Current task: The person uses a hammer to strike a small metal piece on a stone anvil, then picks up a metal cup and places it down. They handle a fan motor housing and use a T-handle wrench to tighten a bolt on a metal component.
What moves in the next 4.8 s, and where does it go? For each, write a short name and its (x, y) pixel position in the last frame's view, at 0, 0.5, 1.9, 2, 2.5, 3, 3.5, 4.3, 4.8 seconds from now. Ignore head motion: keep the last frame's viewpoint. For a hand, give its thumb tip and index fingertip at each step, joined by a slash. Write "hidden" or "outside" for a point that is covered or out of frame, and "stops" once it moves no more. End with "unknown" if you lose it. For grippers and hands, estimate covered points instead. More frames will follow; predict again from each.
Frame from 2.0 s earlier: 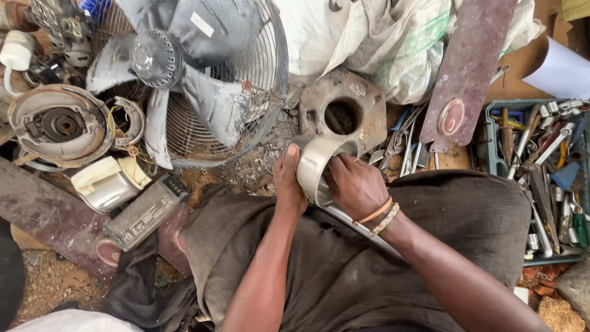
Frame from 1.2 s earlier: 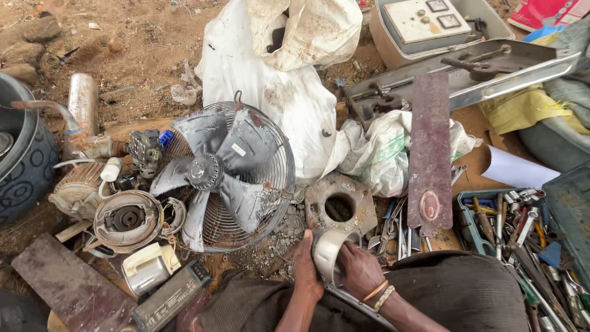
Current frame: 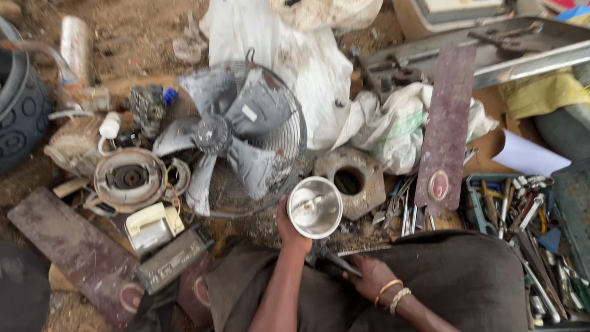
steel blender jar with black base: (314, 208) (331, 216) (300, 218) (305, 222) (274, 227) stops
steel blender jar with cream handle: (153, 229) (153, 229) (153, 229) (153, 229) (152, 224) (110, 233) (152, 226) (137, 232) (137, 232)
small dark metal hand tool: (348, 267) (356, 235) (388, 230) (383, 232) (384, 232) (380, 232) (381, 231) (369, 235) (368, 235)
left hand: (283, 201)/(301, 192) (297, 197)/(317, 195) (274, 206)/(275, 212) (293, 211)/(279, 213) (180, 213)/(154, 202) (93, 258)/(97, 261) (125, 259)/(137, 250) (238, 252)/(237, 254) (238, 246)/(229, 243)
right hand: (346, 274)/(352, 264) (341, 234)/(346, 225) (376, 228)/(379, 223) (372, 229)/(374, 224) (371, 232)/(374, 227) (366, 230)/(370, 224) (368, 231)/(372, 226) (361, 237)/(362, 229) (359, 237)/(362, 230)

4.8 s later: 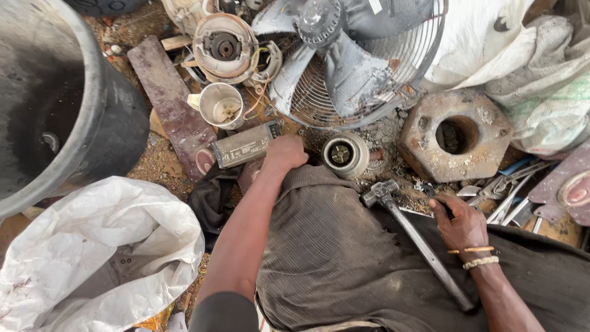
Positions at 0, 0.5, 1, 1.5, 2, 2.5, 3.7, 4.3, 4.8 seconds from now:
curved metal rim fragment: (271, 63) (271, 63) (271, 58) (259, 60) (387, 216) (357, 281) hidden hidden hidden
small dark metal hand tool: (442, 205) (442, 207) (439, 209) (442, 201) (454, 196) (455, 195) (453, 202) (450, 205) (449, 204)
left hand: (301, 156)/(294, 150) (242, 126)/(236, 122) (265, 80)/(269, 62) (262, 83)/(251, 56) (384, 218)/(389, 206) (356, 295)/(367, 275) (279, 98)/(254, 85) (304, 94)/(283, 85) (243, 82)/(236, 67)
right hand: (430, 202)/(437, 197) (429, 202)/(435, 196) (428, 207)/(434, 201) (430, 200)/(436, 194) (438, 192)/(445, 187) (439, 192)/(446, 186) (441, 198)/(447, 193) stops

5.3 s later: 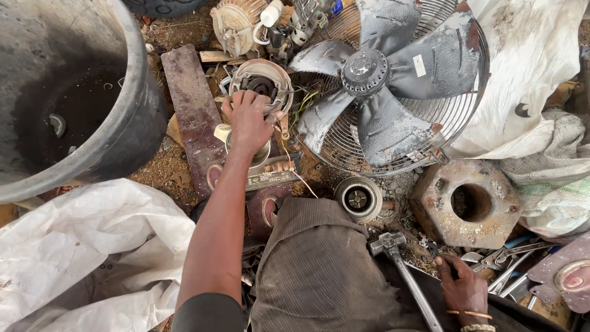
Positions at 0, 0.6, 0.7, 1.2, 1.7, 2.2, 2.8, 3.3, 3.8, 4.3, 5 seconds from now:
round fan motor housing: (261, 88) (239, 91) (239, 98) (202, 104) (499, 248) (507, 251) (479, 249) (482, 245) (458, 228) (451, 196) (461, 203)
broken metal housing cover: hidden hidden hidden hidden (505, 272) (530, 270) (518, 243) (527, 252) (518, 227) (395, 274) hidden
left hand: (277, 117)/(267, 102) (253, 115)/(247, 106) (250, 119)/(241, 111) (199, 123)/(198, 120) (499, 270)/(482, 247) (529, 263)/(494, 257) (515, 245)/(496, 212) (491, 247)/(507, 221) (491, 226)/(474, 203) (376, 245)/(387, 248) outside
right hand: (438, 261)/(443, 258) (437, 261)/(442, 259) (436, 262)/(442, 257) (443, 257)/(450, 253) (530, 291)/(525, 254) (526, 279)/(524, 252) (499, 269)/(498, 249) (502, 263)/(503, 248) (500, 247)/(500, 235) (479, 223)/(491, 225) (484, 216)/(507, 214)

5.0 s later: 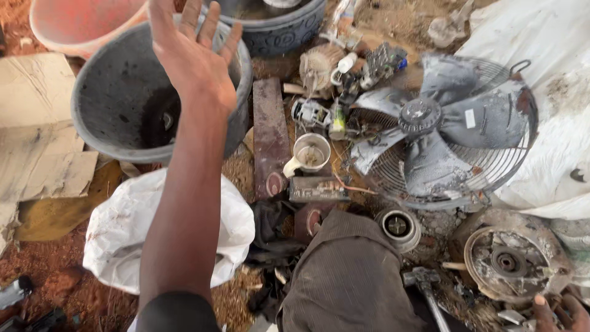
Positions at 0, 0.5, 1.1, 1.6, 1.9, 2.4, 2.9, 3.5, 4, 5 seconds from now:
round fan motor housing: (507, 262) (506, 260) (497, 268) (498, 271) (517, 267) (477, 250) (431, 248) (360, 183) stops
small open-frame electric motor: (312, 114) (312, 114) (312, 114) (312, 114) (312, 114) (312, 114) (312, 114) (318, 115) (284, 98) (519, 262)
left hand: (177, 24)/(179, 4) (427, 254)/(432, 243) (463, 271)/(449, 251) (473, 289)/(455, 262) (480, 275)/(463, 257) (424, 233)/(418, 231) (346, 179)/(343, 171) (309, 121)/(323, 107) (298, 118)/(275, 97) (493, 286)/(491, 245)
right hand: (533, 282)/(562, 286) (533, 290)/(559, 296) (537, 306)/(551, 302) (544, 319)/(550, 313) (566, 324)/(575, 315) (550, 323)/(556, 305) (501, 274)/(508, 260) (418, 183)/(418, 173) outside (510, 298)/(554, 283)

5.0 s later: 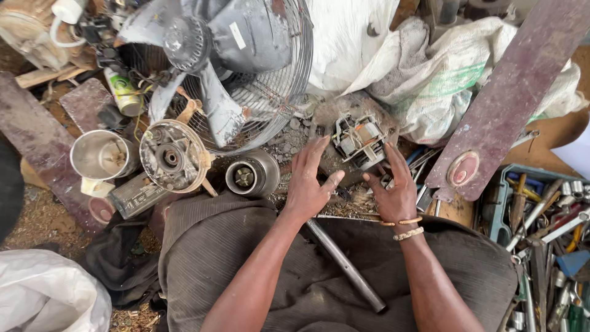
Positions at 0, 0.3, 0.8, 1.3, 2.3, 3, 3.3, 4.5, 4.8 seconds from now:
maroon ceiling fan blade: (512, 95) (512, 95) (512, 95) (512, 95) (470, 105) (443, 37) (401, 47) stops
white woven sack with green stripe: (447, 81) (447, 81) (447, 81) (447, 81) (447, 81) (447, 81) (447, 81) (476, 85) (455, 82)
bunch of blue T-handle wrenches: hidden hidden hidden hidden hidden (463, 184) (463, 184) (502, 166) (507, 175)
left hand: (345, 176)/(329, 141) (348, 173)/(345, 159) (340, 170)/(340, 162) (330, 178)/(324, 156) (311, 187)/(311, 173) (308, 184)/(307, 171) (297, 181)/(295, 165) (424, 135)/(450, 126) (400, 108)/(421, 83)
right hand: (364, 176)/(387, 143) (360, 177)/(394, 154) (356, 179)/(390, 156) (359, 182)/(383, 159) (465, 174)/(495, 170) (451, 82)/(458, 61) (441, 124)/(455, 110) (500, 143)/(508, 145) (505, 146)/(503, 150)

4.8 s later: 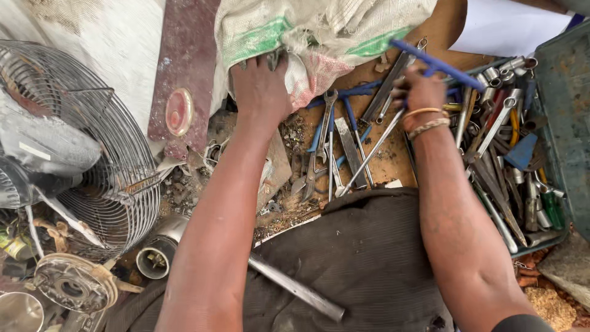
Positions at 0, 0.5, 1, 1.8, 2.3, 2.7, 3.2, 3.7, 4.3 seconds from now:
white woven sack with green stripe: (309, 37) (311, 35) (305, 39) (305, 63) stops
bunch of blue T-handle wrenches: (410, 103) (359, 116) (432, 102) (468, 98) (484, 105) (518, 113) outside outside outside
single blue T-handle wrench: (331, 134) (331, 134) (331, 134) (345, 132) (355, 105) (434, 96) hidden hidden hidden
left hand: (278, 91)/(285, 53) (303, 95)/(282, 56) (299, 96)/(281, 57) (334, 159)/(332, 159) (349, 143)/(356, 142) (383, 89)/(395, 77) outside (350, 231)/(354, 206) (276, 243)/(275, 226)
right hand: (405, 65)/(407, 69) (348, 115)/(363, 98) (436, 64)/(439, 65) (521, 54)/(520, 47) (560, 96)/(550, 94) (578, 108)/(559, 103) outside outside/(584, 331) (438, 330)/outside

